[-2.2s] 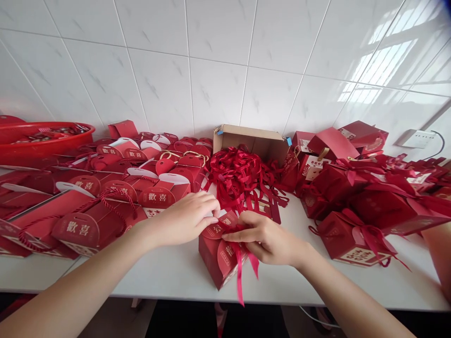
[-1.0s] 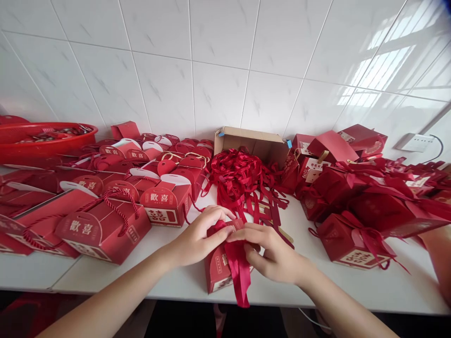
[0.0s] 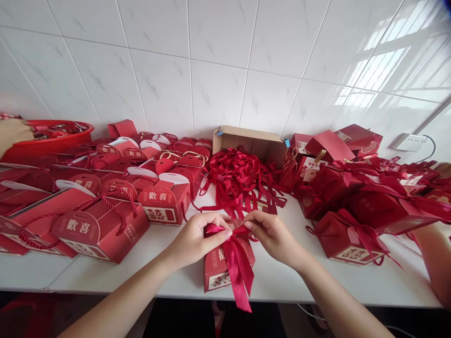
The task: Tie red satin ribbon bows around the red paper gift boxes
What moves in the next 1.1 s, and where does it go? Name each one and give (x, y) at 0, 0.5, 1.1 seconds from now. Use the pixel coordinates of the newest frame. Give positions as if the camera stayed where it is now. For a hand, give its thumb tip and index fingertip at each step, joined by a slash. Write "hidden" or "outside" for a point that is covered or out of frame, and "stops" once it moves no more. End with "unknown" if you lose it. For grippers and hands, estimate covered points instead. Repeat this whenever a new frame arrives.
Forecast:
left hand: (231, 231)/(227, 239) (232, 226)/(229, 239) (234, 242)/(209, 244)
right hand: (245, 223)/(245, 233) (242, 241)/(245, 246) (248, 231)/(258, 248)

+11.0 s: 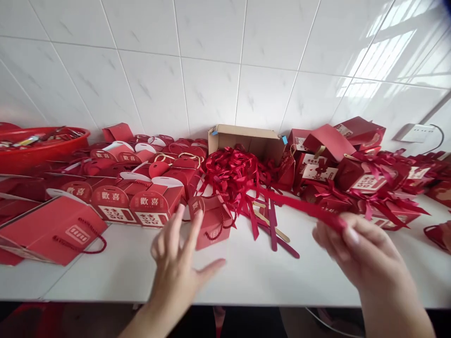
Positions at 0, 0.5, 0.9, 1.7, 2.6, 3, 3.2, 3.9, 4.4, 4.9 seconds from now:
red paper gift box with rope handle: (211, 221) (213, 214) (214, 213) (223, 235) (231, 248) (231, 248) (231, 248) (230, 249) (226, 250) (224, 249)
red satin ribbon: (310, 209) (241, 306) (264, 285) (311, 240) (277, 253) (279, 254) (278, 254) (264, 250) (240, 218) (280, 250)
left hand: (215, 251)/(201, 214) outside (212, 188)/(210, 179) (220, 237)/(229, 212) (228, 243)/(243, 226) (229, 242)/(243, 228) (228, 241)/(242, 229) (233, 232)/(241, 228) (224, 210)/(232, 205) (202, 234)/(203, 227)

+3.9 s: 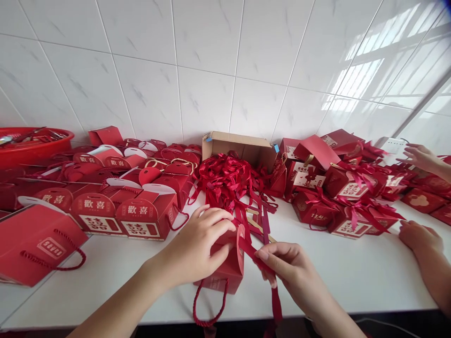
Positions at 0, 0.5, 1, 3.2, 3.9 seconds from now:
red paper gift box with rope handle: (224, 260) (220, 262) (217, 260) (215, 265) (215, 265)
red satin ribbon: (259, 260) (236, 226) (276, 259) (230, 240) (231, 237)
left hand: (227, 241)/(236, 237) (219, 218)/(227, 213) (195, 244)/(197, 237) (192, 272)/(183, 319) (166, 239)/(175, 226)
right hand: (258, 251)/(256, 266) (234, 227)/(230, 226) (287, 194)/(277, 211) (265, 267)/(251, 257) (293, 239)/(295, 226)

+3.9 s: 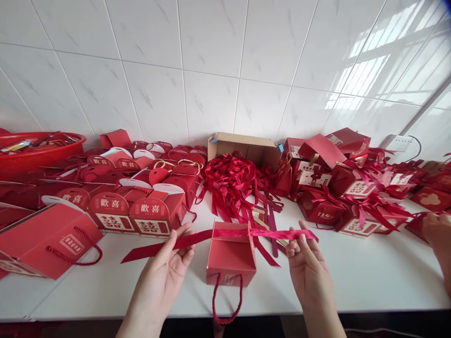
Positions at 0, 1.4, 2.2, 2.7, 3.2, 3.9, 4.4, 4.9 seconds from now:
red paper gift box with rope handle: (231, 254) (231, 254) (231, 254) (231, 254) (231, 254) (229, 257) (228, 258) (232, 267)
red satin ribbon: (240, 233) (240, 236) (237, 185) (227, 211) (238, 206) (231, 239) (230, 242) (248, 235)
left hand: (178, 235)/(186, 223) (219, 164)/(215, 160) (242, 180)/(241, 187) (227, 195)/(230, 188) (203, 201)/(213, 185) (209, 237)/(204, 230) (214, 242)/(190, 244) (239, 239)/(238, 234)
right hand: (300, 235)/(302, 223) (275, 182)/(271, 190) (246, 187)/(239, 191) (249, 202)/(231, 205) (272, 202)/(261, 205) (256, 239)/(256, 239) (259, 240)/(278, 252) (258, 239)/(255, 244)

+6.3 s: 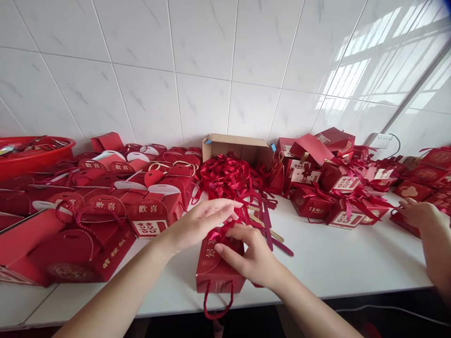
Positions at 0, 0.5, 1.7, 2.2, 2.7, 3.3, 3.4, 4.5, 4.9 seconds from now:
red paper gift box with rope handle: (221, 262) (220, 263) (218, 271) (218, 280) (224, 278) (219, 278) (219, 279) (222, 276) (226, 278)
red satin ribbon: (227, 232) (221, 229) (226, 235) (228, 251) (232, 257) (234, 266) (233, 265) (234, 269) (234, 257)
left hand: (233, 210)/(242, 213) (219, 237)/(218, 219) (220, 233)/(220, 230) (218, 249)/(224, 252) (221, 251)/(228, 255) (211, 242)/(220, 242) (208, 248)/(218, 244) (210, 240)/(215, 244) (232, 244)/(232, 251)
right hand: (219, 246)/(228, 257) (224, 236)/(235, 230) (224, 237)/(224, 254) (239, 250)/(232, 241) (229, 239)/(226, 220) (236, 266)/(220, 271) (237, 266)/(220, 272) (237, 264)/(219, 274) (239, 243)/(241, 238)

